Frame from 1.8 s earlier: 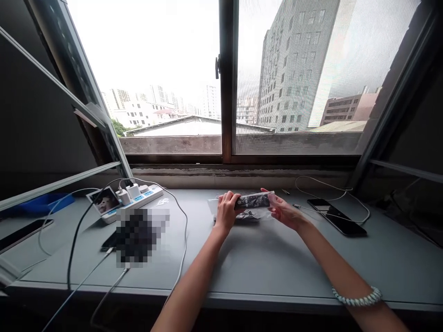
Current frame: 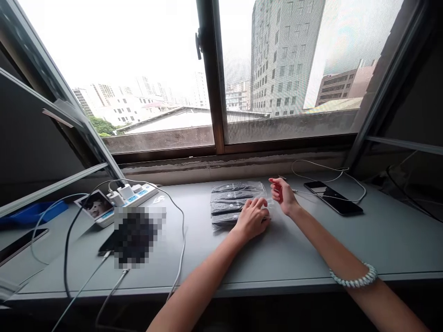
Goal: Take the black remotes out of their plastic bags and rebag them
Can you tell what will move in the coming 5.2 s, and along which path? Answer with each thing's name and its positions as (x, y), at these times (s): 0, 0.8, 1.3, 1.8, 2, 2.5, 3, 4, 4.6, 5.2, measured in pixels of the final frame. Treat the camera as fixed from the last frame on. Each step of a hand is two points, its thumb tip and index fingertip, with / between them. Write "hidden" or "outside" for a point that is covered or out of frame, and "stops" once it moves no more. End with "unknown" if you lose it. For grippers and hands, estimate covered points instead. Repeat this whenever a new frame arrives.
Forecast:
left hand: (269, 219)/(268, 220) (221, 187)/(221, 189) (210, 183)/(207, 189) (203, 182)/(208, 184) (207, 183)/(211, 184) (203, 185)/(204, 185) (199, 181)/(199, 188) (217, 181)/(213, 186) (206, 181)/(206, 185) (225, 183)/(222, 186)
right hand: (273, 180)/(270, 180) (260, 188)/(261, 188) (254, 225)/(249, 217) (250, 225)/(248, 219) (250, 207)/(249, 208) (267, 180)/(264, 181) (278, 174)/(278, 176) (273, 177)/(270, 179) (267, 182)/(268, 177) (268, 184)/(269, 180)

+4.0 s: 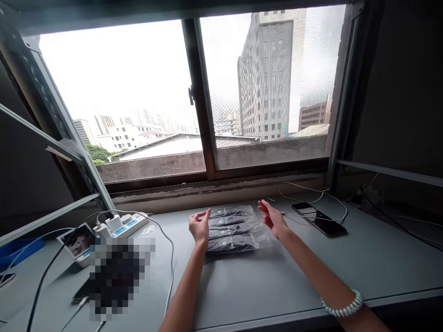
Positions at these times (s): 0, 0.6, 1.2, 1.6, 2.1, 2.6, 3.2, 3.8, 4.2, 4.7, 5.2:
black remote control: (231, 244) (231, 244) (231, 244) (224, 249) (224, 241) (223, 232) (203, 235) (200, 241) (196, 243) (211, 236) (222, 234)
clear plastic bag: (239, 243) (239, 243) (239, 243) (235, 246) (231, 239) (228, 230) (207, 230) (204, 235) (200, 237) (218, 233) (231, 232)
black remote control: (230, 231) (230, 231) (230, 231) (218, 235) (216, 230) (213, 224) (191, 233) stops
clear plastic bag: (236, 230) (236, 230) (236, 230) (228, 233) (224, 227) (221, 221) (196, 228) stops
black remote in a clear plastic bag: (230, 220) (230, 220) (230, 220) (224, 224) (221, 219) (218, 215) (191, 224) (186, 226) (183, 226) stops
black remote in a clear plastic bag: (230, 212) (230, 212) (230, 212) (224, 214) (220, 211) (215, 209) (186, 220) (181, 222) (179, 222) stops
left hand: (209, 208)/(206, 214) (199, 209)/(200, 212) (217, 210)/(215, 213) (253, 235)/(240, 214) (248, 223)/(232, 211) (244, 218)/(229, 209) (215, 214)/(200, 211) (218, 220)/(207, 216) (210, 221)/(207, 216) (233, 230)/(229, 220) (243, 235)/(233, 225)
right hand: (261, 202)/(260, 203) (256, 207)/(257, 202) (258, 209)/(259, 205) (257, 205)/(258, 204) (256, 206)/(257, 205) (256, 207)/(256, 206) (255, 211)/(255, 210) (251, 215)/(251, 214) (251, 215)/(250, 215) (255, 218)/(254, 215) (256, 222)/(257, 223)

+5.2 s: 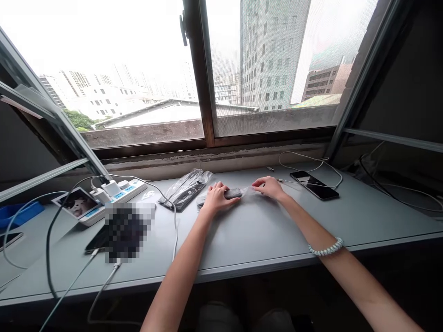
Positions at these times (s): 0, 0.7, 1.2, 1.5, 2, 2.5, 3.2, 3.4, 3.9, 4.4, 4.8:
black remote control: (219, 198) (224, 193) (220, 196) (218, 197) (221, 195) (221, 196) (249, 181) (259, 178) stops
clear plastic bag: (228, 196) (235, 189) (233, 191) (233, 194) (234, 194) (233, 198) (217, 197) (220, 200) (230, 207) (232, 210) (228, 205)
left hand: (240, 199)/(230, 191) (244, 196)/(236, 185) (239, 196)/(238, 185) (238, 199)/(236, 187) (239, 198)/(237, 186) (238, 199)/(238, 188) (225, 194)/(225, 184) (233, 197)/(227, 182) (237, 192)/(235, 187) (229, 192)/(235, 185) (227, 195)/(237, 186)
right hand: (252, 188)/(254, 188) (247, 182)/(247, 185) (242, 185)/(242, 187) (241, 187)/(239, 187) (240, 187)/(240, 189) (242, 189)/(242, 193) (266, 170)/(261, 172) (275, 172)/(273, 170) (260, 182)/(263, 174) (254, 181)/(251, 179) (251, 179)/(248, 178)

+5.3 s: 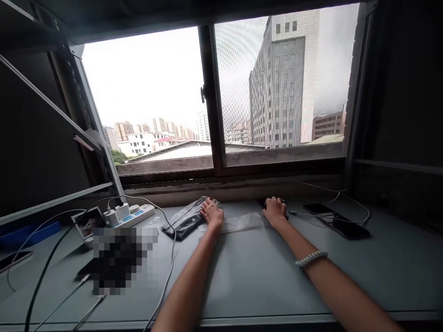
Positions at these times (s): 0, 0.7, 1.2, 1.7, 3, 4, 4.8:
black remote control: (274, 207) (274, 208) (277, 207) (276, 206) (289, 209) (295, 211) (295, 211)
black remote control: (192, 224) (192, 224) (192, 224) (192, 224) (210, 220) (225, 222) (226, 214)
clear plastic bag: (197, 219) (197, 219) (197, 219) (197, 219) (218, 216) (235, 219) (236, 211)
left hand: (217, 206)/(214, 199) (220, 210)/(221, 205) (226, 210)/(228, 206) (225, 211)/(228, 208) (233, 214)/(229, 208) (247, 218)/(242, 210) (246, 215)/(243, 205)

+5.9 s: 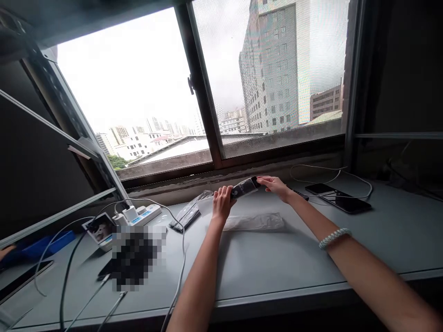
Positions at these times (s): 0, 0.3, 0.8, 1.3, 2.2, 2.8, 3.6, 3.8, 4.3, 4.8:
black remote control: (239, 191) (249, 197) (272, 185) (270, 190) (282, 194) (286, 193) (286, 198) stops
clear plastic bag: (231, 195) (227, 202) (231, 201) (249, 214) (247, 212) (241, 207) (234, 210) (234, 211) (237, 212) (238, 211)
left hand: (234, 200)/(234, 190) (239, 207)/(238, 198) (242, 191)/(238, 194) (256, 202)/(257, 203) (269, 210)/(269, 206) (267, 202)/(263, 202) (256, 202)/(249, 197) (255, 203)/(247, 198) (253, 205)/(246, 202) (254, 204)/(245, 203)
right hand: (258, 180)/(254, 181) (262, 180)/(259, 184) (282, 175)/(279, 176) (279, 184)/(274, 181) (271, 195)/(268, 194) (268, 186)/(268, 188) (259, 198)/(255, 196) (259, 200)/(255, 198) (266, 196)/(265, 194) (265, 201)/(264, 196)

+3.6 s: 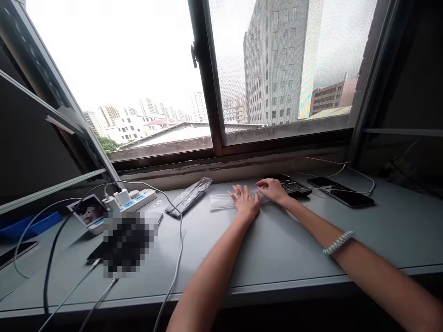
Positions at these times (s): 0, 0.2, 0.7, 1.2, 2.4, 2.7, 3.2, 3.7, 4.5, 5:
black remote in a clear plastic bag: (189, 199) (189, 199) (189, 199) (189, 199) (189, 199) (189, 199) (191, 201) (193, 200) (202, 198) (228, 186)
left hand: (257, 192)/(249, 186) (256, 193)/(247, 188) (253, 195)/(245, 192) (255, 194)/(244, 193) (238, 190)/(224, 188) (226, 190)/(212, 190) (205, 194)/(192, 194) (208, 196)/(203, 192) (211, 194)/(209, 189) (236, 187)/(237, 176)
right hand: (260, 189)/(256, 187) (259, 191)/(255, 188) (267, 186)/(265, 185) (266, 192)/(265, 186) (263, 196)/(260, 198) (264, 195)/(260, 199) (264, 195)/(260, 198) (264, 195)/(260, 198) (265, 195)/(260, 199) (260, 178)/(259, 179)

